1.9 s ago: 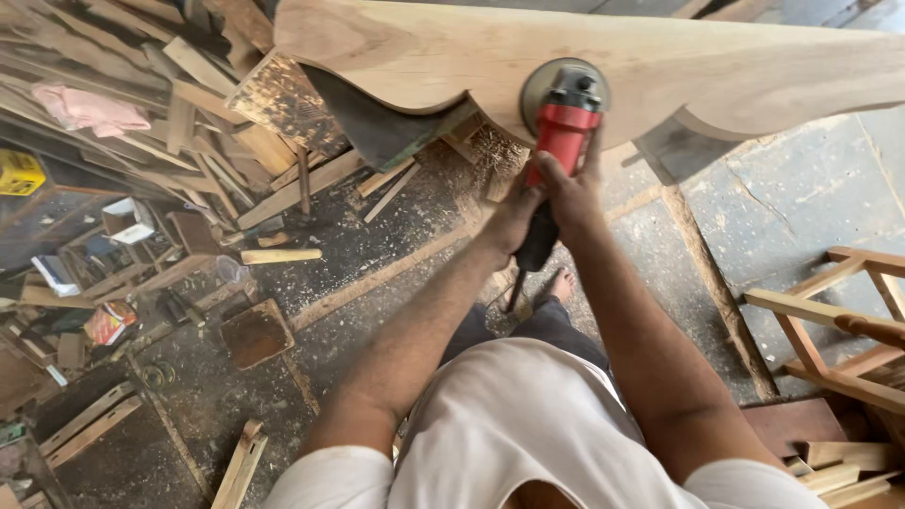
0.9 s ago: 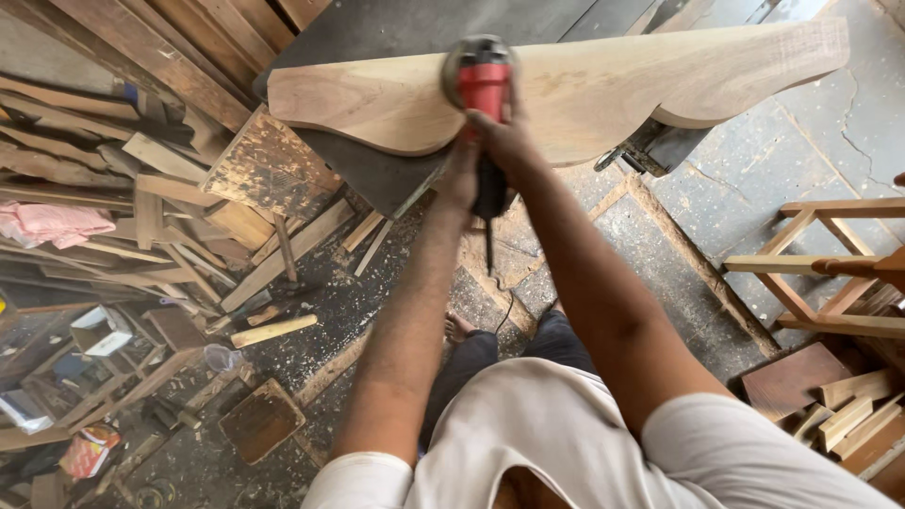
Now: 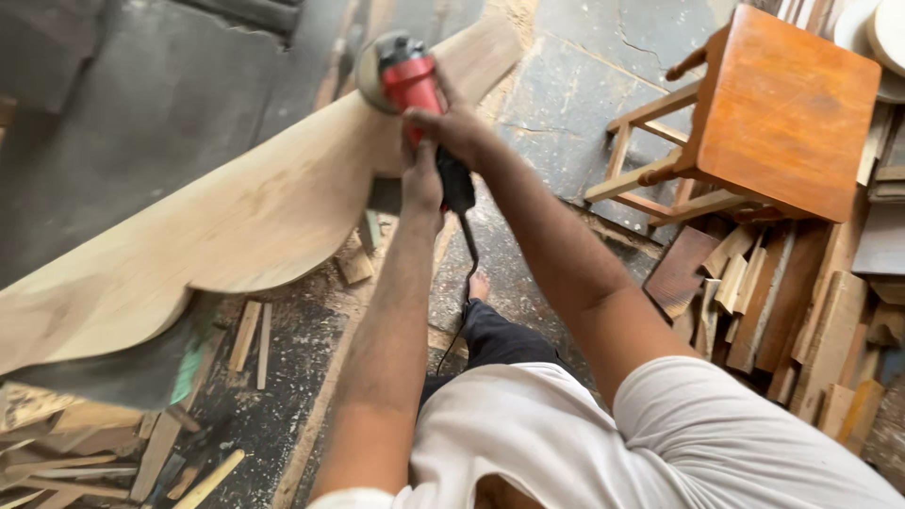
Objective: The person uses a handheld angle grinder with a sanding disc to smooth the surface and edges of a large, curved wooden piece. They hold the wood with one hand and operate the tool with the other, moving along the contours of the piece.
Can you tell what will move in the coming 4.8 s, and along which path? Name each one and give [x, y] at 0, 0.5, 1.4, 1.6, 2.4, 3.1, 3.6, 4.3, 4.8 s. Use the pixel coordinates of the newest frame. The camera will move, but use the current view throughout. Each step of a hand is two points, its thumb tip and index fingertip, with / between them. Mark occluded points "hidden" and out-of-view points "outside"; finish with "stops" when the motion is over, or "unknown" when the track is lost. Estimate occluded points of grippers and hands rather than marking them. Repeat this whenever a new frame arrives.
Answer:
red and black angle grinder: [417, 102] [440, 132] [465, 87] [450, 108] [433, 189] [384, 217] [407, 179] [572, 84] [547, 156]
left hand: [424, 124]/[417, 107] [450, 159]/[455, 146] [458, 123]/[455, 119] [460, 139]/[459, 132] [443, 219]/[451, 206] [392, 247]/[403, 222] [421, 208]/[420, 184] [583, 156]/[543, 142] [468, 433]/[469, 439]
right hand: [403, 112]/[430, 50] [440, 151]/[456, 84] [455, 102]/[480, 49] [451, 115]/[476, 51] [442, 202]/[448, 141] [383, 236]/[387, 165] [403, 202]/[406, 130] [571, 95]/[559, 67] [551, 180]/[543, 136]

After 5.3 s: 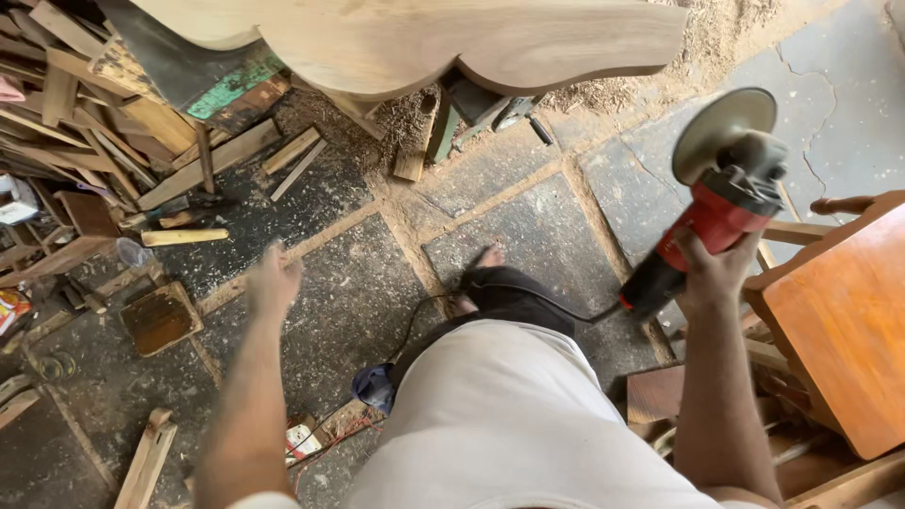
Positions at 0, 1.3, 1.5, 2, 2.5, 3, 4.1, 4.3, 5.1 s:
red and black angle grinder: [714, 219] [542, 166] [540, 170] [536, 175] [620, 192] [765, 166] [654, 161] [595, 193] [512, 261]
long scalloped wooden board: [368, 31] [361, 46] [364, 46] [366, 44] [367, 57] [358, 58] [371, 55] [380, 50] [411, 107]
left hand: [303, 260]/[277, 241] [386, 118]/[415, 101] [383, 120]/[412, 102] [372, 124]/[399, 99] [338, 137]/[365, 104] [312, 151]/[337, 104] [351, 135]/[373, 103] [361, 124]/[384, 101] [254, 169]/[260, 91]
right hand: [678, 237]/[726, 203] [520, 205]/[582, 123] [523, 210]/[583, 131] [515, 215]/[580, 139] [593, 224]/[667, 152] [735, 178]/[796, 129] [633, 177]/[678, 138] [579, 211]/[617, 167] [495, 276]/[534, 241]

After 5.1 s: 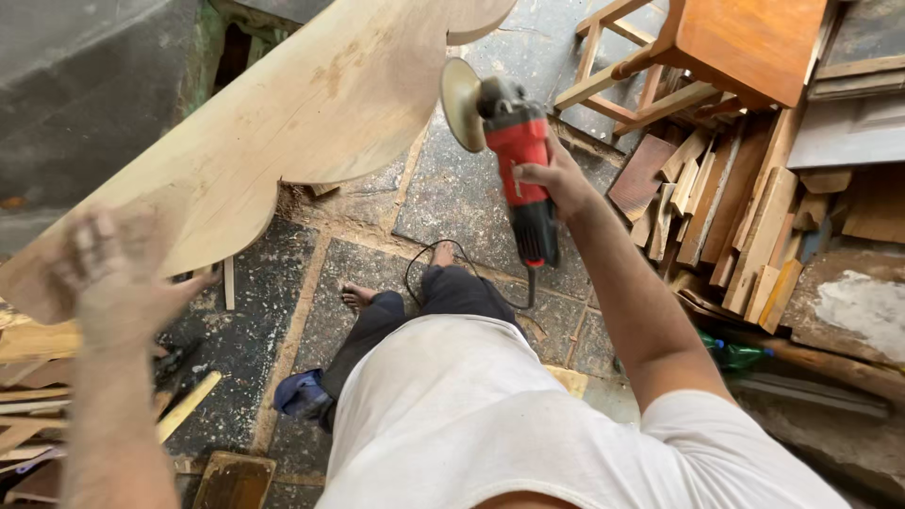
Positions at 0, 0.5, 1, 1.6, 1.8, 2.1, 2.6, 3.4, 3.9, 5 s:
red and black angle grinder: [518, 156] [498, 125] [491, 163] [390, 241] [383, 237] [386, 234] [496, 178] [447, 221] [369, 311] [350, 267]
long scalloped wooden board: [332, 96] [340, 93] [323, 106] [298, 133] [289, 130] [308, 131] [346, 103] [332, 111] [278, 146] [235, 178]
left hand: [225, 276]/[157, 203] [170, 287]/[97, 220] [152, 283]/[96, 217] [153, 247]/[135, 196] [167, 253]/[140, 199] [147, 245]/[133, 200] [99, 295]/[83, 227] [64, 293]/[61, 227] [123, 266]/[93, 211] [137, 493]/[132, 482]
right hand: [520, 175]/[516, 128] [495, 142]/[500, 96] [483, 183]/[493, 132] [380, 270]/[425, 202] [374, 263]/[414, 194] [378, 265]/[417, 194] [485, 211]/[522, 143] [441, 251]/[457, 187] [360, 335]/[378, 275] [338, 294]/[354, 229]

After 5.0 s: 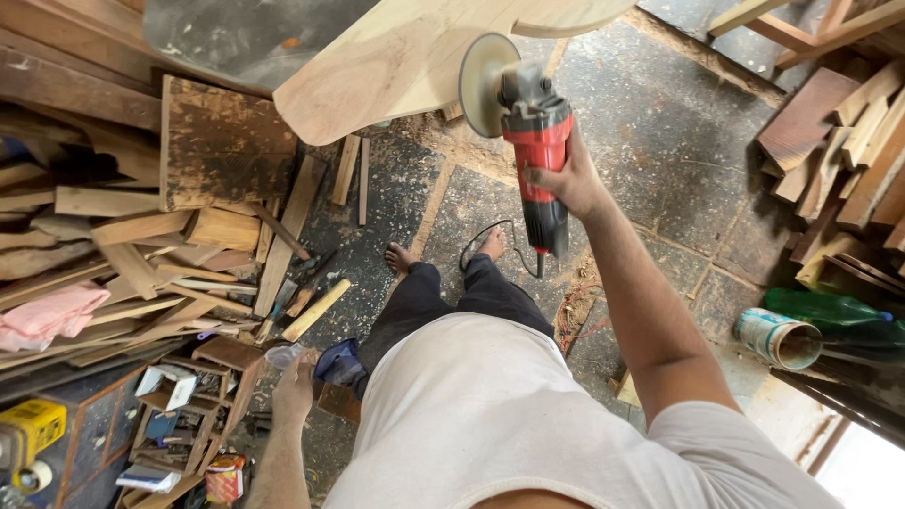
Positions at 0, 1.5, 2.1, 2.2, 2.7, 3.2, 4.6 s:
red and black angle grinder: [537, 153] [363, 181] [450, 175] [485, 171] [385, 200] [503, 185] [708, 286]
long scalloped wooden board: [502, 7] [502, 7] [502, 7] [502, 7] [502, 7] [502, 7] outside
left hand: [308, 356]/[300, 348] [376, 212]/[392, 192] [475, 200]/[472, 178] [508, 198]/[501, 180] [412, 216]/[407, 198] [525, 204]/[513, 192] outside
right hand: [526, 177]/[542, 116] [381, 232]/[377, 140] [471, 207]/[472, 131] [499, 202]/[513, 129] [414, 229]/[393, 155] [507, 217]/[525, 147] [700, 280]/[717, 286]

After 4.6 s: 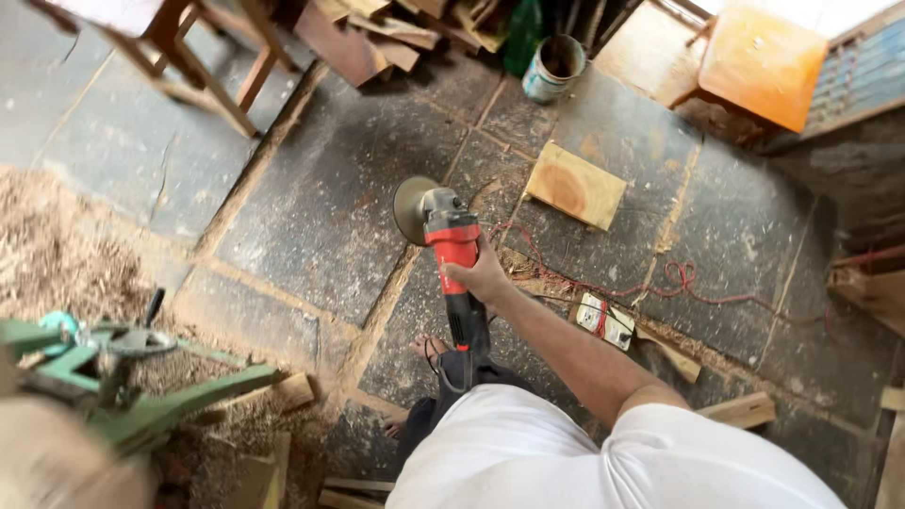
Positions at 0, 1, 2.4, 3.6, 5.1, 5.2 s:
red and black angle grinder: [454, 252] [406, 234] [198, 393] [229, 340] [165, 245] [191, 277]
long scalloped wooden board: [57, 460] outside outside outside outside outside
left hand: [143, 397]/[92, 401] outside outside outside outside outside
right hand: [444, 269]/[457, 234] [406, 246]/[405, 200] [234, 411]/[159, 354] [262, 359]/[188, 307] [185, 263]/[145, 234] [208, 291]/[161, 258]

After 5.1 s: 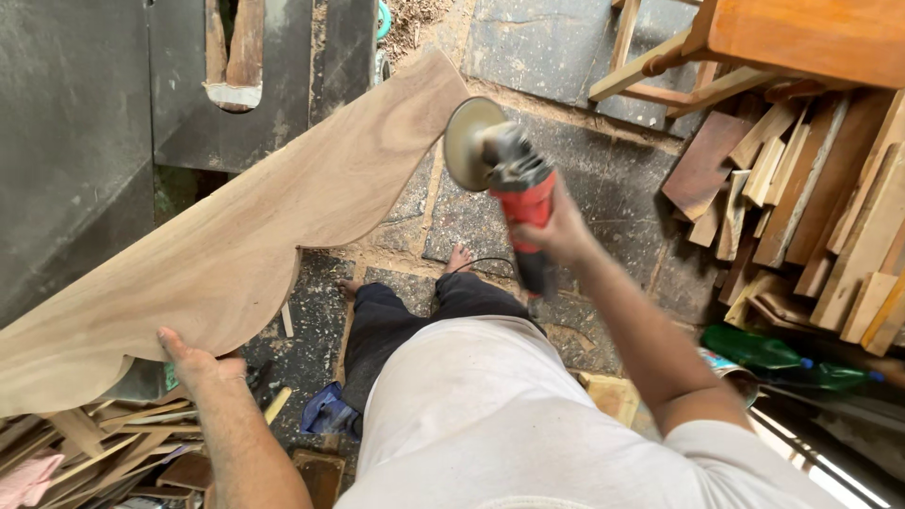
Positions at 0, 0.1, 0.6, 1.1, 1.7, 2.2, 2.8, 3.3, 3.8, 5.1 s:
red and black angle grinder: [523, 201] [495, 227] [549, 195] [412, 256] [396, 236] [398, 296] [361, 362] [308, 346] [427, 309] [381, 343]
long scalloped wooden board: [205, 276] [198, 274] [213, 234] [220, 222] [220, 222] [238, 221] [264, 235] [269, 223] [270, 238] [279, 209]
left hand: [158, 333]/[173, 320] [156, 331]/[174, 317] [179, 293]/[199, 283] [62, 406]/[56, 409] [47, 396]/[49, 399] outside [51, 384]/[70, 380] [59, 380]/[74, 374] [45, 388]/[63, 390] [43, 363]/[51, 359]
right hand: [514, 233]/[527, 170] [488, 253]/[504, 188] [538, 225]/[550, 170] [408, 288]/[409, 217] [392, 271]/[396, 206] [393, 331]/[400, 269] [371, 394]/[371, 321] [334, 372]/[308, 307] [431, 338]/[437, 267] [384, 378]/[386, 318]

